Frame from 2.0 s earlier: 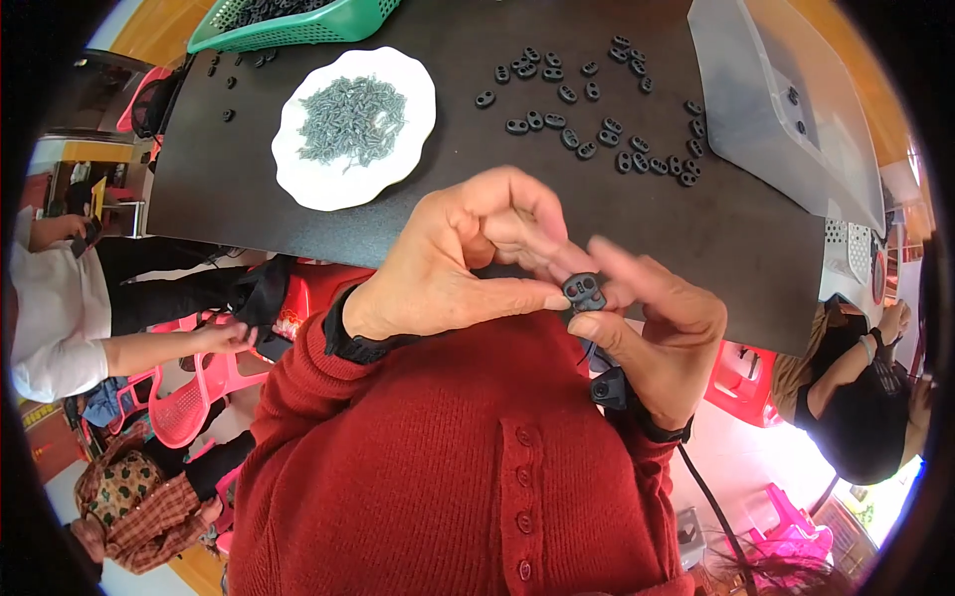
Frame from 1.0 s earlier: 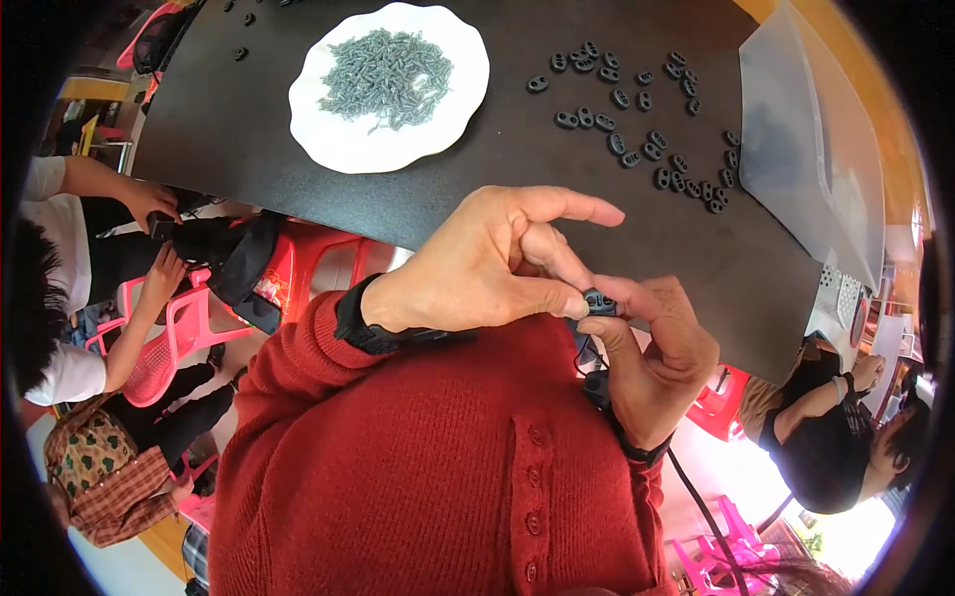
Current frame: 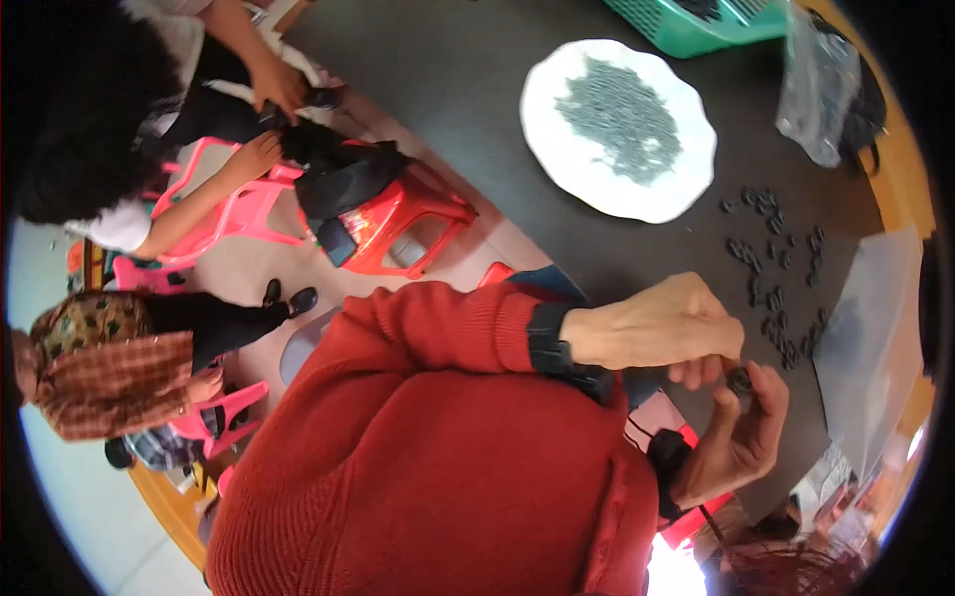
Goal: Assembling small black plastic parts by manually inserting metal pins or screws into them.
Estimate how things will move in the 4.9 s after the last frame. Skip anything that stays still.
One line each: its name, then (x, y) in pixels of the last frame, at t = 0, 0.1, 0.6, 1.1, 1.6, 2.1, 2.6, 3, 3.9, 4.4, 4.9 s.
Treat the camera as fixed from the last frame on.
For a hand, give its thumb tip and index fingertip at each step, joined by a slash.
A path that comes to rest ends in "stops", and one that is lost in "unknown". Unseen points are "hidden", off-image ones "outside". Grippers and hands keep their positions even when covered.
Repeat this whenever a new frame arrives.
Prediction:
black plastic cord lock: (739, 380) (737, 381) (730, 385) (735, 389) (738, 392) (741, 386) (747, 387) (756, 384) (804, 426) (902, 445) hidden
left hand: (743, 357)/(716, 388) (740, 359)/(707, 389) (736, 377)/(689, 401) (741, 380)/(705, 403) (741, 373)/(718, 398) (742, 376)/(721, 390) (748, 376)/(730, 396) (754, 371)/(740, 389) (801, 428)/(791, 428) (794, 541)/(760, 536) (607, 305)/(621, 327)
right hand: (715, 397)/(746, 379) (707, 385)/(743, 366) (690, 396)/(733, 366) (699, 396)/(735, 378) (709, 394)/(739, 373) (707, 393)/(739, 360) (721, 390)/(745, 367) (720, 395)/(764, 364) (788, 433)/(799, 422) (894, 455)/(898, 451) (737, 169)/(765, 162)

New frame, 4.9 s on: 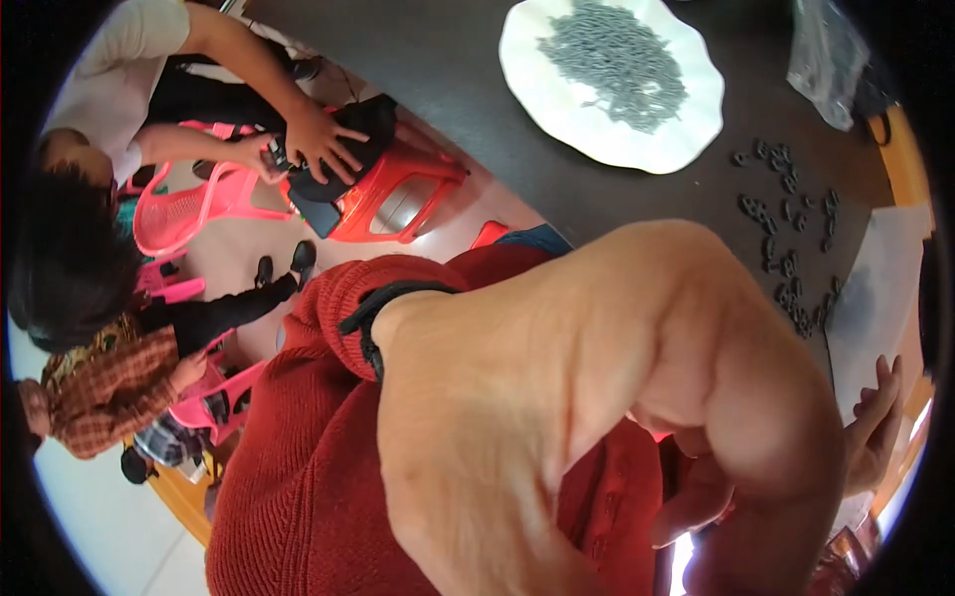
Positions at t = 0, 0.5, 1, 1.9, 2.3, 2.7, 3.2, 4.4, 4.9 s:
small metal spring: hidden hidden hidden hidden hidden (771, 185) (805, 262) (772, 250) (770, 249)
left hand: (688, 265)/(686, 297) (472, 141)/(506, 156) (487, 88)/(501, 80) (602, 111)/(592, 105) (614, 92)/(601, 89) (754, 182)/(748, 180) (789, 267)/(790, 260) (753, 273)/(764, 246) (745, 273)/(757, 237)
right hand: (803, 115)/(821, 117) (628, 112)/(658, 106) (778, 288)/(780, 266) (782, 318)/(785, 300) (792, 337)/(796, 320) (801, 327)/(806, 299) (801, 305)/(817, 280) (771, 274)/(767, 257) (767, 280)/(766, 258)

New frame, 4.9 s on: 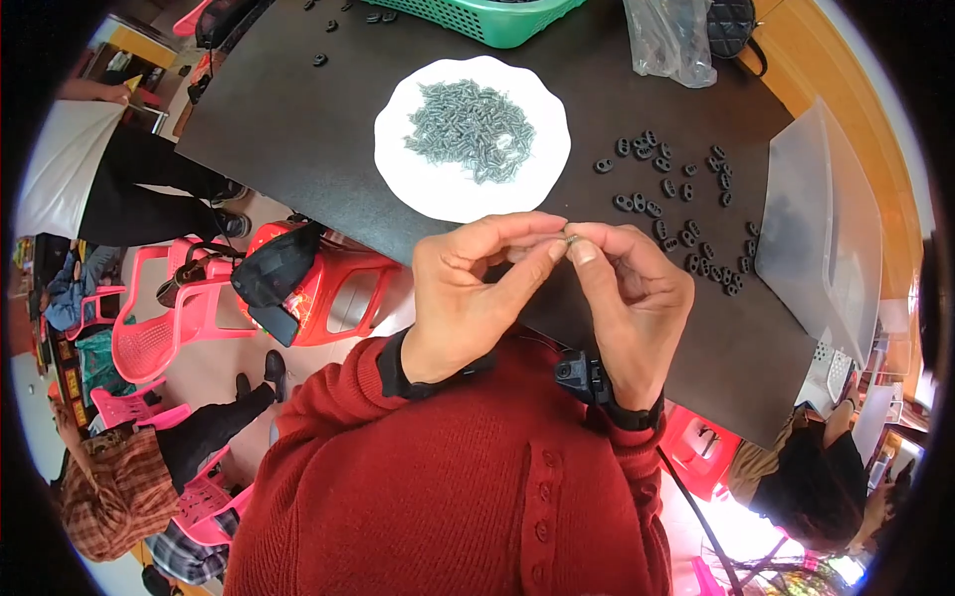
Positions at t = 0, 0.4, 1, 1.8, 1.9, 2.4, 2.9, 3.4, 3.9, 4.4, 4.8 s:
left hand: (549, 268)/(551, 235) (561, 269)/(562, 232) (552, 258)/(556, 223) (608, 302)/(600, 312) (593, 289)/(589, 301) (582, 289)/(580, 293) (580, 284)/(578, 289) (581, 281)/(579, 286) (571, 269)/(572, 271) (573, 266)/(578, 281) (607, 287)/(603, 309)
right hand: (581, 264)/(572, 247) (588, 260)/(580, 249) (585, 258)/(586, 238) (666, 313)/(674, 299) (712, 296)/(717, 288) (687, 176)/(689, 155) (723, 189)/(729, 173) (729, 208)/(719, 188) (693, 195)/(694, 184) (696, 190)/(695, 181) (645, 329)/(641, 311)

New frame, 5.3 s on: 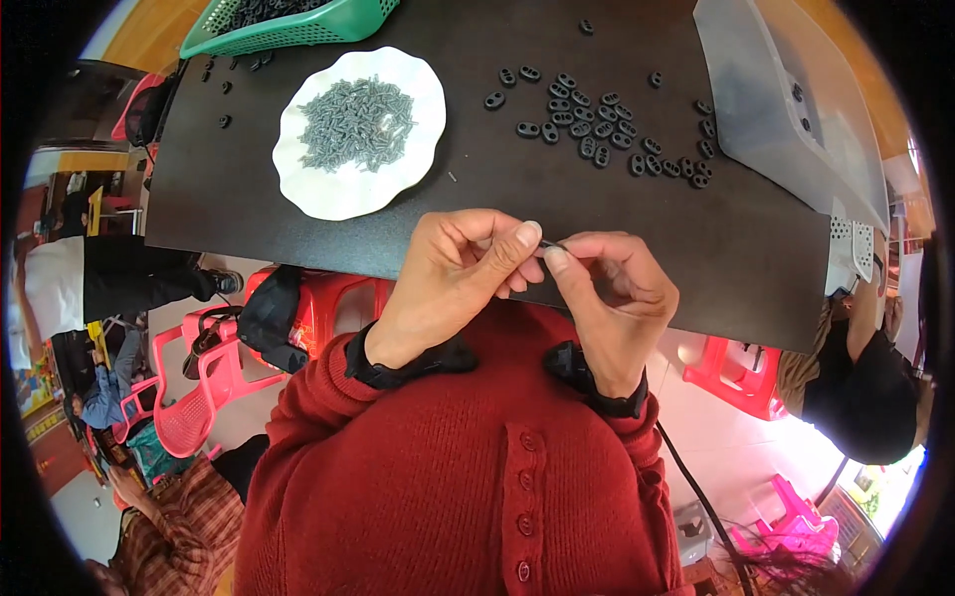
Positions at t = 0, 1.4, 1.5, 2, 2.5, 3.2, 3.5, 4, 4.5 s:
small metal spring: hidden hidden hidden hidden hidden (550, 267) (591, 270) (650, 275) (702, 281)
black plastic cord lock plunger: (551, 246) (552, 265) (549, 267) (548, 271) (543, 273) (564, 272) (582, 271) (610, 273) (713, 285)
left hand: (526, 243)/(536, 270) (528, 251)/(522, 287) (530, 259)/(521, 290) (525, 260)/(514, 300) (525, 261)/(515, 298) (537, 259)/(542, 290) (553, 276)/(559, 278) (594, 289)/(596, 286) (624, 222)/(624, 205)
right hand: (551, 274)/(564, 259) (535, 299)/(555, 263) (531, 301)/(549, 263) (533, 306)/(550, 268) (528, 307)/(543, 272) (547, 304)/(565, 267) (564, 303)/(583, 267) (587, 307)/(606, 273) (685, 318)/(715, 283)

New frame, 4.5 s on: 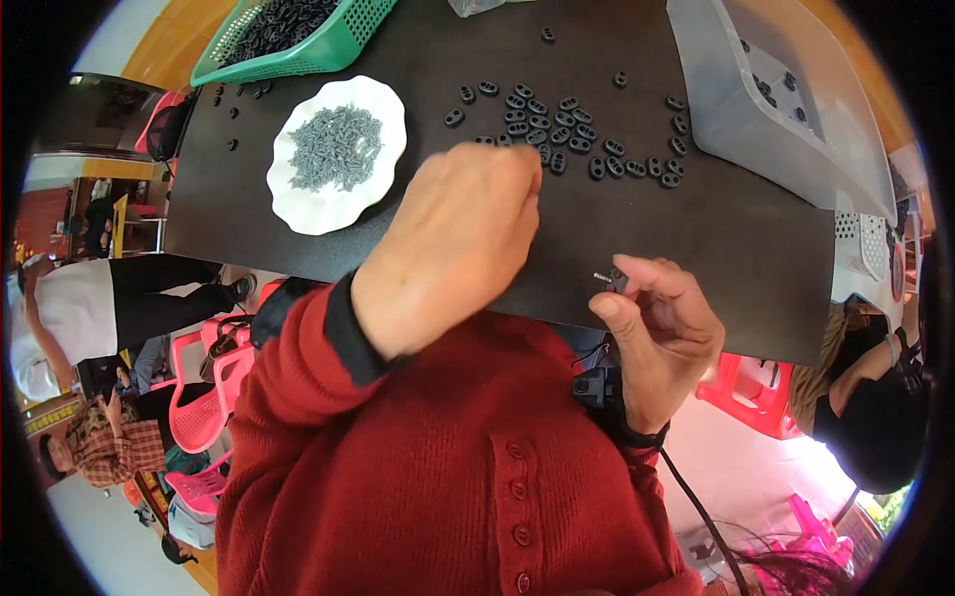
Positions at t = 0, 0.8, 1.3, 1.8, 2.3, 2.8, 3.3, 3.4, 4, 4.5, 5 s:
small metal spring: (601, 277) (529, 275) (481, 275) (472, 253) (586, 280) (600, 283) (614, 286) (600, 286) (544, 282) (518, 270) hidden
black plastic cord lock plunger: (618, 282) (547, 278) (499, 277) (487, 254) (602, 284) (616, 287) (631, 291) (618, 291) (562, 288) (532, 278) (535, 282)
black oval two-hole housing: (543, 155) (540, 198) (486, 245) (454, 214) (468, 193) (481, 174) (493, 157) stops
black oval two-hole housing: (558, 164) (558, 164) (558, 164) (558, 164) (558, 164) (566, 160) (567, 231) (563, 238) (541, 245) (548, 255) (558, 269)
left hand: (520, 222)/(522, 205) (535, 212)/(561, 204) (423, 254)/(467, 243) (412, 238)/(430, 223) (495, 199)/(488, 175) (566, 186)/(567, 167) (550, 255)/(587, 239) (537, 260)/(577, 248) (484, 239)/(512, 276) (481, 248)/(498, 287) (509, 276)/(510, 302)

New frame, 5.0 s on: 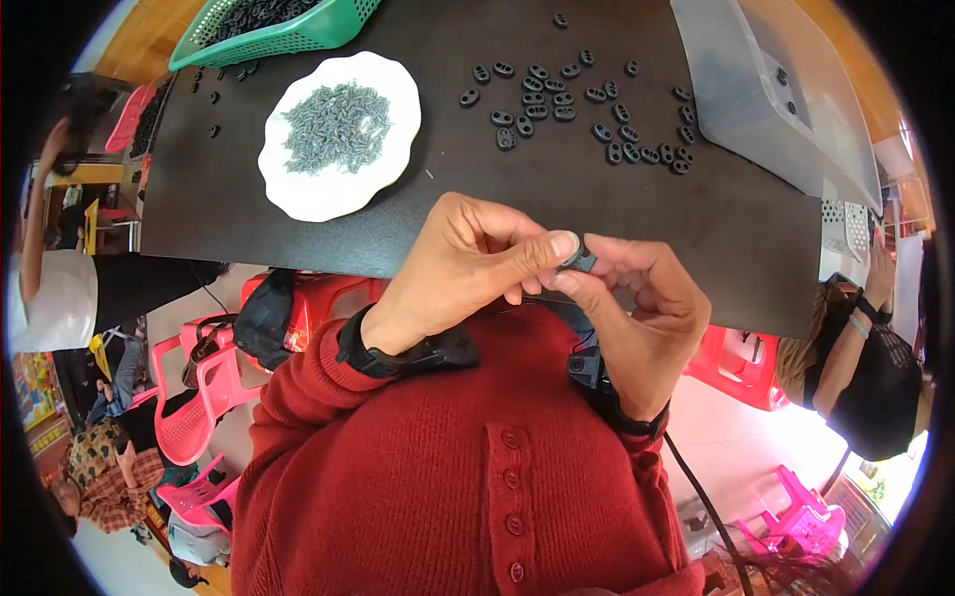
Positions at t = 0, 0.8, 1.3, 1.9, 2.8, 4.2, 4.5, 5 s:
black plastic cord lock plunger: (583, 261) (565, 305) (542, 306) (527, 310) (536, 309) (534, 306) (536, 279) (555, 247)
black oval two-hole housing: (571, 250) (563, 292) (560, 298) (556, 307) (563, 304) (560, 304) (561, 275) (560, 245)
left hand: (561, 255)/(554, 281) (547, 290)/(546, 311) (516, 302)/(524, 317) (505, 306)/(505, 325) (511, 305)/(523, 316) (514, 307)/(517, 325) (504, 282)/(518, 295) (520, 261)/(540, 264)
right hand: (561, 295)/(585, 260) (557, 328)/(555, 279) (529, 331)/(528, 277) (513, 338)/(517, 285) (523, 333)/(524, 284) (523, 326)/(530, 286) (509, 345)/(530, 256) (535, 309)/(579, 235)

